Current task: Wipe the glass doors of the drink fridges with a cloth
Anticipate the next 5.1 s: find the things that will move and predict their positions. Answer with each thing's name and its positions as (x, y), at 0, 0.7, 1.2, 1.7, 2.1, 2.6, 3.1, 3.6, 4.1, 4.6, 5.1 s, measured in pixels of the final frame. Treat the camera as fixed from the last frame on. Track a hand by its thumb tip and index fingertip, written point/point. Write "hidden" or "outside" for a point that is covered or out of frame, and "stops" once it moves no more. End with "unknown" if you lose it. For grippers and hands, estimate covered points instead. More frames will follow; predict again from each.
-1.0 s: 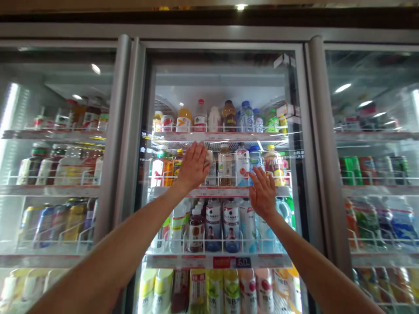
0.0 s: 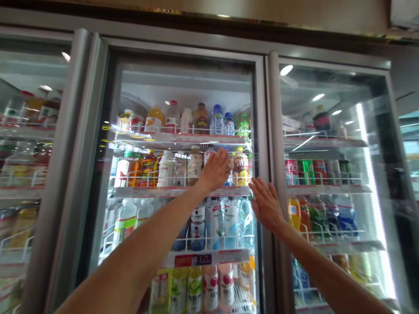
small white cloth: (225, 160) (250, 223) (229, 236) (203, 212) (180, 217) (134, 203) (111, 220) (119, 251) (133, 222) (123, 190) (117, 171)
left hand: (227, 172)/(229, 157) (251, 226)/(260, 219) (224, 240)/(236, 231) (199, 228)/(210, 217) (179, 228)/(189, 215) (141, 220)/(145, 203) (119, 237)/(124, 220) (119, 253)/(125, 237) (130, 227)/(135, 210) (129, 197)/(126, 180) (130, 179)/(125, 163)
right hand: (252, 197)/(249, 182) (284, 203)/(280, 186) (253, 208)/(248, 192) (233, 214)/(227, 197) (207, 219)/(201, 203) (191, 222)/(185, 207) (193, 223)/(185, 210) unknown

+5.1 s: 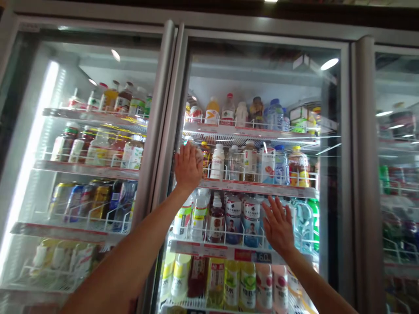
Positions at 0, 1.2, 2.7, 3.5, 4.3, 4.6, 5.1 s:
small white cloth: (195, 157) (234, 144) (235, 146) (324, 152) (257, 157) (288, 162) (269, 177)
left hand: (206, 166)/(202, 151) (237, 149)/(238, 134) (210, 162)/(208, 144) (203, 162)/(200, 144) (223, 178)/(219, 159) stops
right hand: (265, 217)/(264, 204) (266, 217)/(263, 204) (220, 151)/(219, 139) (301, 148)/(306, 135) (260, 167)/(256, 154) (276, 170)/(278, 157) (263, 187)/(263, 172)

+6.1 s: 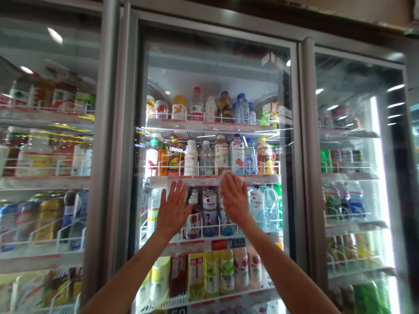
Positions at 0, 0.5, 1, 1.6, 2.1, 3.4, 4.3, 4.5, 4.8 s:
small white cloth: (228, 181) (264, 191) (246, 191) (258, 208) (287, 221) (190, 201) (172, 235) (186, 265) (217, 222)
right hand: (220, 196)/(215, 182) (258, 199)/(259, 185) (233, 206)/(231, 191) (242, 221)/(245, 206) (271, 227)/(281, 215) (184, 227)/(175, 212) (168, 264)/(155, 254) (188, 273)/(174, 266) (211, 245)/(204, 232)

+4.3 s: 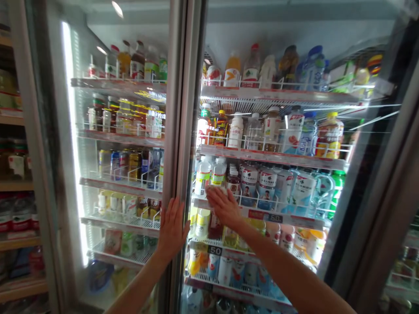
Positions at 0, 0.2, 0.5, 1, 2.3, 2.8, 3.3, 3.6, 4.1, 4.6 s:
small white cloth: (217, 194) (227, 218) (258, 193) (273, 204) (367, 175) (357, 163) (293, 150) (315, 131) (302, 126) (290, 119)
left hand: (188, 219)/(184, 202) (201, 221)/(200, 204) (224, 217)/(225, 201) (250, 203)/(253, 187) (262, 195)/(270, 182) (245, 158)/(243, 140) (243, 157)/(242, 140) (243, 157)/(243, 140) (238, 139)/(234, 120) (236, 141)/(234, 122)
right hand: (213, 213)/(204, 203) (228, 224)/(218, 216) (251, 210)/(245, 198) (272, 216)/(266, 204) (342, 191)/(357, 177) (340, 171)/(352, 155) (295, 160)/(294, 145) (303, 144)/(309, 127) (303, 138)/(303, 122) (292, 129)/(288, 115)

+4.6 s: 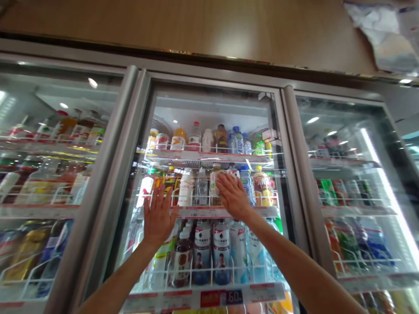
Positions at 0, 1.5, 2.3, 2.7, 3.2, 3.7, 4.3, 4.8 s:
small white cloth: (224, 181) (140, 222) (204, 212) (216, 207) (229, 208) (211, 220) (230, 202) (235, 222)
left hand: (176, 206)/(171, 188) (122, 209)/(115, 187) (180, 207)/(178, 190) (182, 207)/(179, 190) (182, 208)/(180, 190) (182, 208)/(178, 190) (163, 243)/(167, 224) (143, 264)/(145, 241)
right hand: (227, 189)/(222, 177) (142, 230)/(129, 221) (209, 220)/(199, 208) (223, 216)/(216, 201) (235, 221)/(232, 205) (215, 232)/(211, 216) (213, 221)/(217, 204) (215, 236)/(221, 217)

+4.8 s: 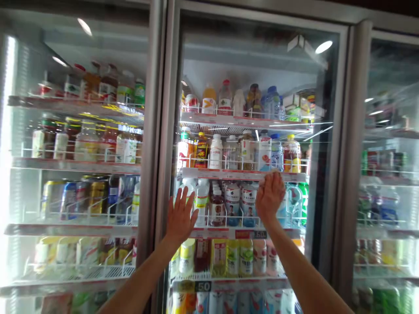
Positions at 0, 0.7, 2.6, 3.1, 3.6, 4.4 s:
small white cloth: (274, 181) (247, 202) (284, 202) (254, 196) (228, 190) (204, 143)
left hand: (195, 207)/(195, 192) (199, 213)/(195, 195) (199, 218)/(196, 201) (201, 226)/(197, 208) (235, 211)/(233, 197) (214, 154)/(207, 138)
right hand: (253, 191)/(260, 176) (238, 219)/(234, 205) (268, 212)/(274, 198) unknown

